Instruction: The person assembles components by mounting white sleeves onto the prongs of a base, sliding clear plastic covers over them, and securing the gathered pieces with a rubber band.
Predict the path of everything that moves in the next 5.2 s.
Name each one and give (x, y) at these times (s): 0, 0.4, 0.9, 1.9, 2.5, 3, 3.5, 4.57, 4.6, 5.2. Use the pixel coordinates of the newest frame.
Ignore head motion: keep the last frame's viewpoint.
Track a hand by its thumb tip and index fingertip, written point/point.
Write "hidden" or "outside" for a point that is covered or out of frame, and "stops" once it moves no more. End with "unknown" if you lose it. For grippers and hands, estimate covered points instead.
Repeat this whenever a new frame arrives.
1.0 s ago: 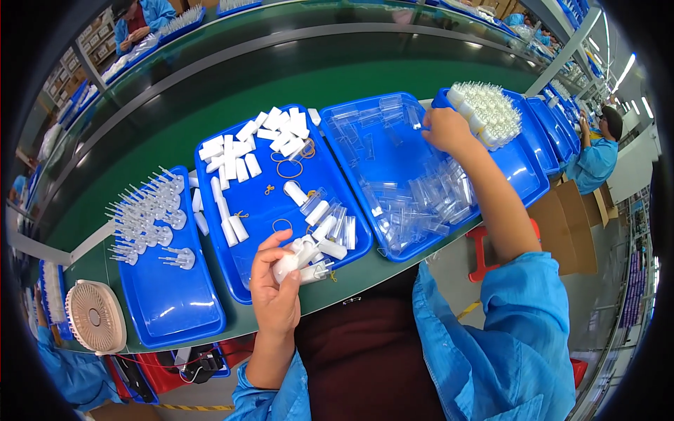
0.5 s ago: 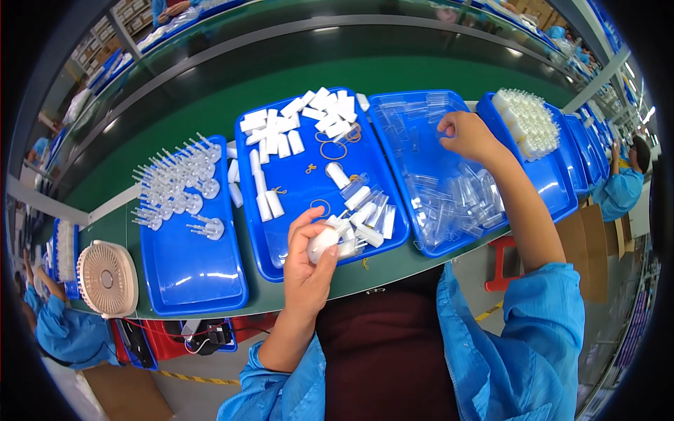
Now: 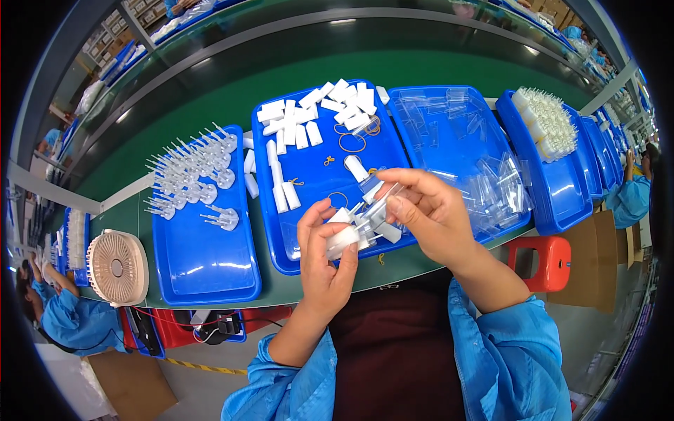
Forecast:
pronged base with white sleeves: (344, 239) (347, 237) (347, 234) (337, 233) (335, 233) (333, 231) (341, 236) (351, 245) (352, 245) (366, 247)
clear plastic cover: (380, 206) (371, 212) (370, 213) (365, 215) (357, 228) (357, 232) (361, 226) (371, 243) (372, 243) (383, 246)
left hand: (354, 242)/(348, 229) (354, 241)/(349, 224) (358, 238)/(348, 222) (350, 235)/(339, 221) (338, 235)/(341, 228) (342, 240)/(342, 231) (348, 245)/(341, 229) (344, 241)/(351, 222) (345, 243)/(353, 224) (358, 235)/(364, 224)
right hand: (392, 204)/(379, 177) (382, 210)/(369, 184) (385, 208)/(375, 187) (377, 213)/(370, 192) (377, 227)/(370, 209) (374, 227)/(367, 210) (375, 225)/(367, 201) (359, 263)/(360, 231) (359, 265)/(362, 233) (387, 262)/(372, 236)

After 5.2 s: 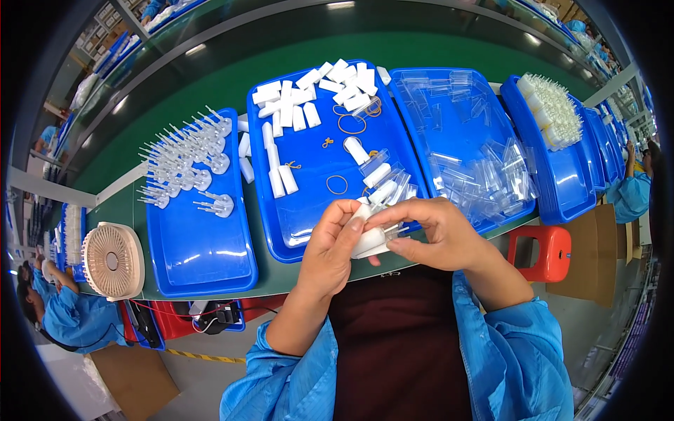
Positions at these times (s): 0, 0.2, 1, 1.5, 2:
pronged base with white sleeves: (368, 234) (370, 237) (378, 240) (381, 240) (372, 241)
clear plastic cover: (385, 233) (385, 238) (390, 249) hidden hidden
left hand: (358, 220)/(365, 209) (361, 221)/(370, 214) (373, 227)/(380, 221) (381, 234)/(383, 223) (379, 246)/(377, 223)
right hand: (389, 250)/(373, 222) (394, 246)/(377, 226) (405, 253)/(393, 238) (405, 244)/(406, 239) (403, 261)/(395, 250)

